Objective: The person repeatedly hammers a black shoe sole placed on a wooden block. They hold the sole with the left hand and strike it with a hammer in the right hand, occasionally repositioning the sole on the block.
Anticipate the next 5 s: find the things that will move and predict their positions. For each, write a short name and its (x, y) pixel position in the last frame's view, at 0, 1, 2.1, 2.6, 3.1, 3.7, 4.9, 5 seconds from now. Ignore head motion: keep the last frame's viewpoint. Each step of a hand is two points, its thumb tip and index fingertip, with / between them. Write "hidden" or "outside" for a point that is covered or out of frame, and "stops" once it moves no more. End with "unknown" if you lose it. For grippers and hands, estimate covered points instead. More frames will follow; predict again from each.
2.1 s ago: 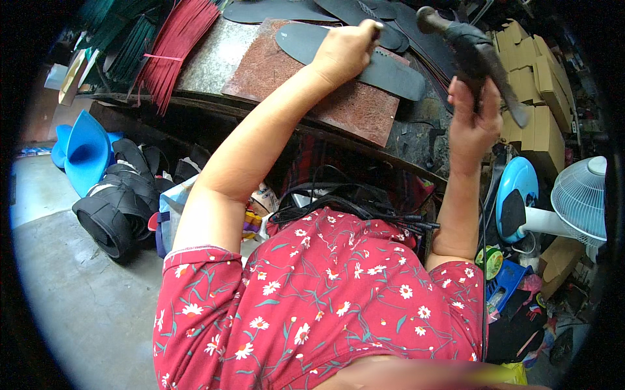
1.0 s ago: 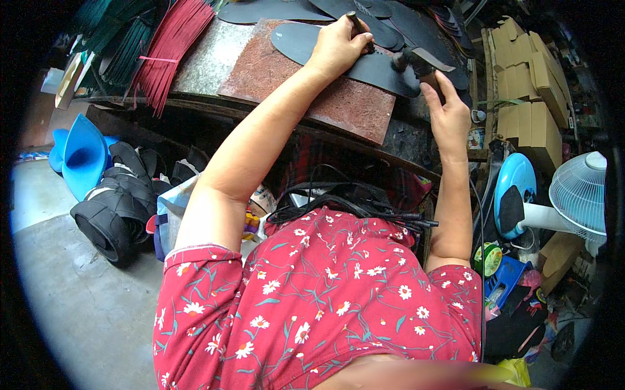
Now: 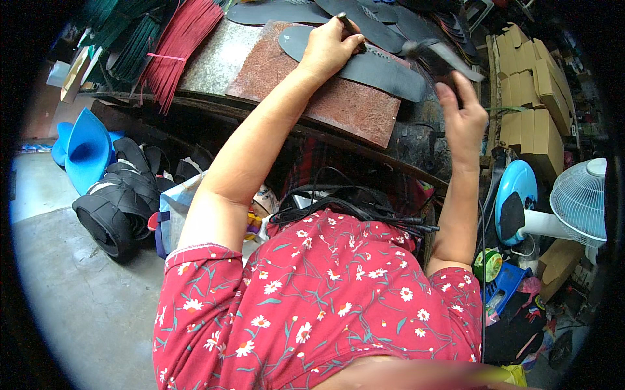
claw hammer: (439, 60) (435, 61) (423, 71) (431, 55) (459, 60) (423, 71) (431, 95) (431, 97)
metal hole punch: (351, 31) (378, 36) (350, 31) (383, 41) (361, 33) (355, 32) (291, 20) (293, 20)
black shoe sole with red underside: (353, 63) (354, 63) (352, 62) (355, 62) (355, 63) (353, 60) (360, 38) (395, 31)
left hand: (363, 36)/(355, 30) (373, 42)/(370, 35) (360, 34)/(355, 31) (377, 48)/(375, 40) (370, 40)/(365, 34) (366, 35)/(358, 31) (310, 16)/(303, 14) (311, 15)/(302, 13)
right hand: (441, 87)/(450, 74) (430, 86)/(440, 73) (425, 87)/(436, 76) (436, 82)/(446, 70) (451, 88)/(459, 74) (425, 87)/(436, 78) (432, 78)/(427, 65) (445, 74)/(444, 61)

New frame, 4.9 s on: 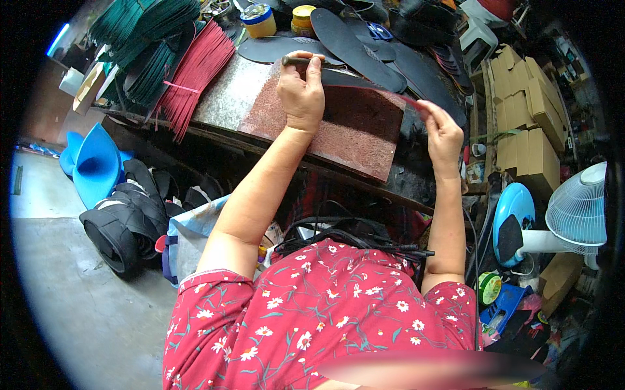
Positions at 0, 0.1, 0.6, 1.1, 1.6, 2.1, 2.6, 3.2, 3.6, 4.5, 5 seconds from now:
claw hammer: (424, 131) (425, 133) (425, 133) (425, 133) (425, 133) (425, 133) (431, 132) (437, 132) (451, 84) (414, 104) (421, 86)
metal hole punch: (298, 61) (300, 62) (310, 59) (327, 65) (333, 68) (315, 65) (310, 62) (339, 65) (342, 63) (344, 65) (378, 74)
black shoe sole with red underside: (359, 83) (390, 75) (394, 57) (375, 55) (365, 62) stops
black shoe sole with red underside: (425, 78) (425, 78) (425, 78) (425, 78) (428, 78) (449, 78) (357, 109) (357, 109) (357, 110) (359, 109) (362, 114)
left hand: (316, 58)/(309, 56) (316, 57)/(308, 55) (325, 58)/(321, 58) (339, 66)/(333, 63) (343, 69)/(338, 67) (323, 62)/(321, 62) (322, 62)/(319, 59) (349, 66)/(345, 64) (354, 69)/(349, 66) (356, 66)/(353, 64) (374, 81)/(371, 75)
right hand: (426, 114)/(422, 102) (439, 108)/(438, 96) (436, 92)/(436, 84) (413, 95)/(403, 81) (438, 102)/(443, 90) (451, 97)/(475, 93) (396, 131)/(396, 106) (439, 147)/(449, 138) (450, 109)/(457, 94) (418, 116)/(426, 103) (423, 108)/(430, 93)

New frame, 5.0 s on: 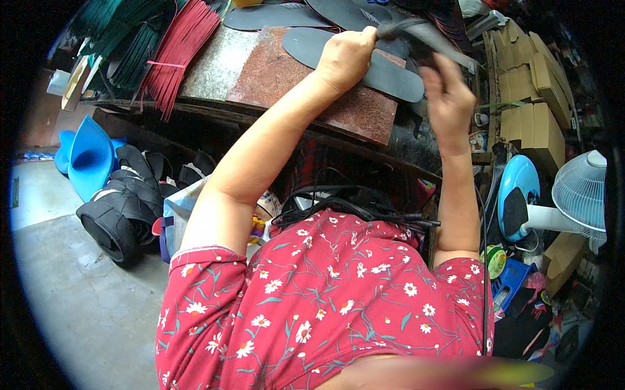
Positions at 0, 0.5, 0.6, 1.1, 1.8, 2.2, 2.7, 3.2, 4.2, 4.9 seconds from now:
claw hammer: (422, 44) (471, 49) (489, 55) (457, 56) (490, 66) (457, 63) (428, 68) (419, 70) (474, 51) (432, 60)
metal hole punch: (374, 35) (357, 32) (374, 38) (362, 35) (375, 37) (369, 38) (364, 32) (339, 29) (370, 35) (349, 30)
left hand: (370, 43)/(367, 36) (368, 39)/(362, 30) (375, 45)/(371, 35) (373, 42)/(364, 35) (383, 48)/(377, 39) (380, 43)/(374, 40) (375, 33)/(369, 30) (349, 32)/(344, 30) (371, 43)/(366, 33) (357, 31)/(354, 29)
right hand: (425, 68)/(432, 54) (462, 78)/(470, 62) (459, 75)/(466, 56) (454, 85)/(463, 67) (463, 88)/(473, 72) (456, 87)/(464, 75) (429, 86)/(439, 73) (422, 83)/(431, 73) (452, 72)/(462, 56) (434, 79)/(444, 68)

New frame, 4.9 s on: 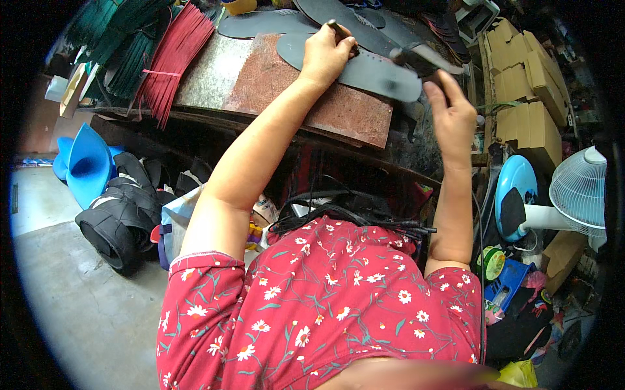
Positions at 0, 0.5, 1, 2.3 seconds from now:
claw hammer: (425, 63) (462, 55) (483, 60) (494, 76)
metal hole punch: (342, 35) (350, 37) (362, 39) (382, 48)
left hand: (350, 36)/(347, 34) (361, 44)/(354, 38) (368, 48)/(364, 39) (385, 56)/(380, 46)
right hand: (427, 83)/(438, 71) (456, 82)/(463, 67) (463, 88)/(469, 70) (463, 94)/(471, 77)

